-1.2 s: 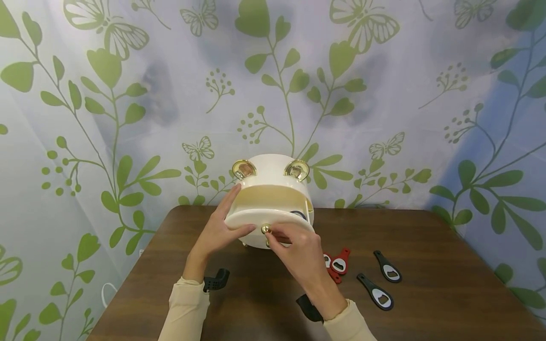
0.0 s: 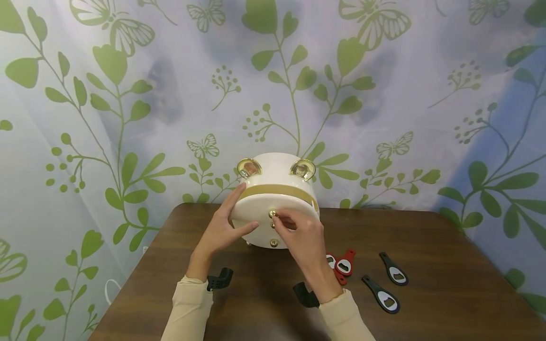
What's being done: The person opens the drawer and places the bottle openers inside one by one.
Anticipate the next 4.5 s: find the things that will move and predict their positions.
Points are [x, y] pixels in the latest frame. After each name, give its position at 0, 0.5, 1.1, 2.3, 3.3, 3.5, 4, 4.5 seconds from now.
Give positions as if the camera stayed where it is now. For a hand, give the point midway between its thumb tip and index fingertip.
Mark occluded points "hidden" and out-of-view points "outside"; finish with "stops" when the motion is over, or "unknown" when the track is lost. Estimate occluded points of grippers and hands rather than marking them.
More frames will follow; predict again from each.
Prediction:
right hand: [277, 217] [279, 211] [278, 205] [280, 222] [277, 227] stops

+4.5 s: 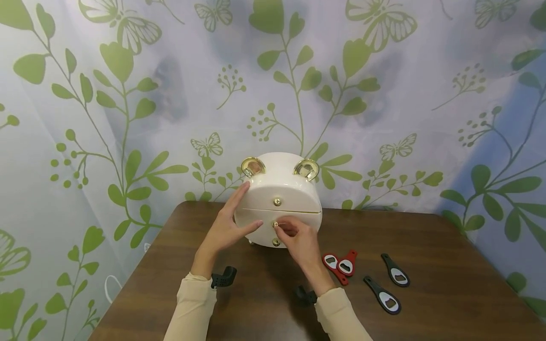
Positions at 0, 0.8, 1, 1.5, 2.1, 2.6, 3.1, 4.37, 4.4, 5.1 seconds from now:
right hand: [279, 226] [278, 234] [278, 235] [278, 241] [273, 262] [285, 248] [311, 238] [364, 233] [364, 233] [393, 242]

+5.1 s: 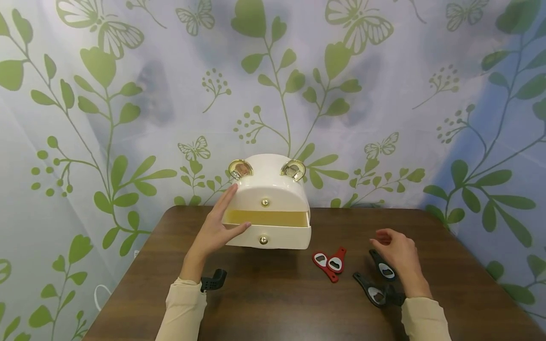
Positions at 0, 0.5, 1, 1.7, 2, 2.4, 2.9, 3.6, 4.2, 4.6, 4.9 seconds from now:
black bottle opener: [382, 265] [382, 265] [381, 264] [380, 262] [375, 255] [370, 248] [365, 241] [351, 231] [336, 224] [329, 221] [323, 218]
right hand: [379, 238] [378, 249] [378, 251] [372, 252] [369, 247] [365, 234] [360, 226] [348, 219] [332, 214] [324, 213] [318, 212]

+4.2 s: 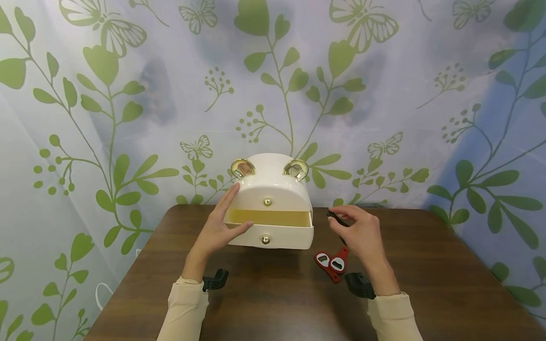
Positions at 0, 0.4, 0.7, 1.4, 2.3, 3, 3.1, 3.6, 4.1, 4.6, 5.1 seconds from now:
black bottle opener: [340, 224] [333, 221] [327, 218] [313, 214] [294, 213] [281, 211] [280, 209] [281, 209] [283, 214] hidden hidden
right hand: [335, 214] [327, 213] [321, 212] [307, 210] [288, 209] [275, 207] [274, 205] [274, 205] [277, 206] [282, 206] [290, 208]

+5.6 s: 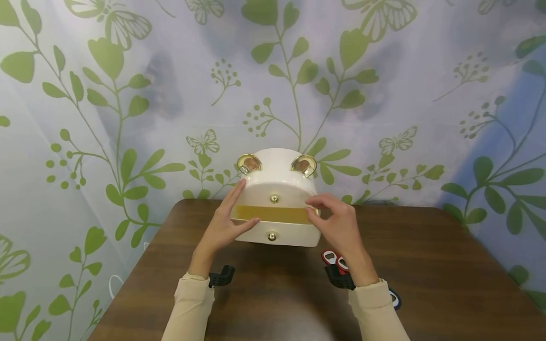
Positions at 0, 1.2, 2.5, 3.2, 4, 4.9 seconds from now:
right hand: [311, 207] [349, 217] [381, 244] [384, 259] [375, 278] [373, 278]

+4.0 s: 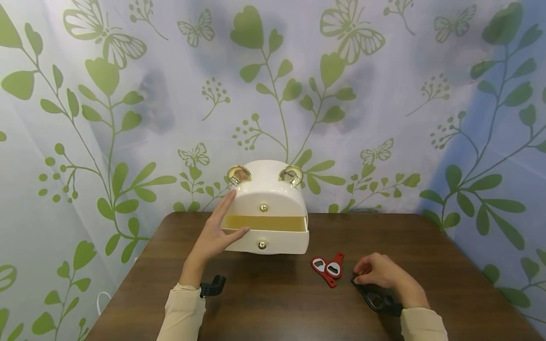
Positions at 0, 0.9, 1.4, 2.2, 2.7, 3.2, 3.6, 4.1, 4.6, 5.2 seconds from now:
black bottle opener: [369, 295] [368, 292] [367, 275] [359, 256] [351, 247] [343, 239] [341, 235] [335, 230] [326, 224] [316, 221]
right hand: [361, 280] [358, 280] [355, 264] [351, 245] [346, 236] [341, 227] [340, 224] [336, 218] [326, 214] [317, 212]

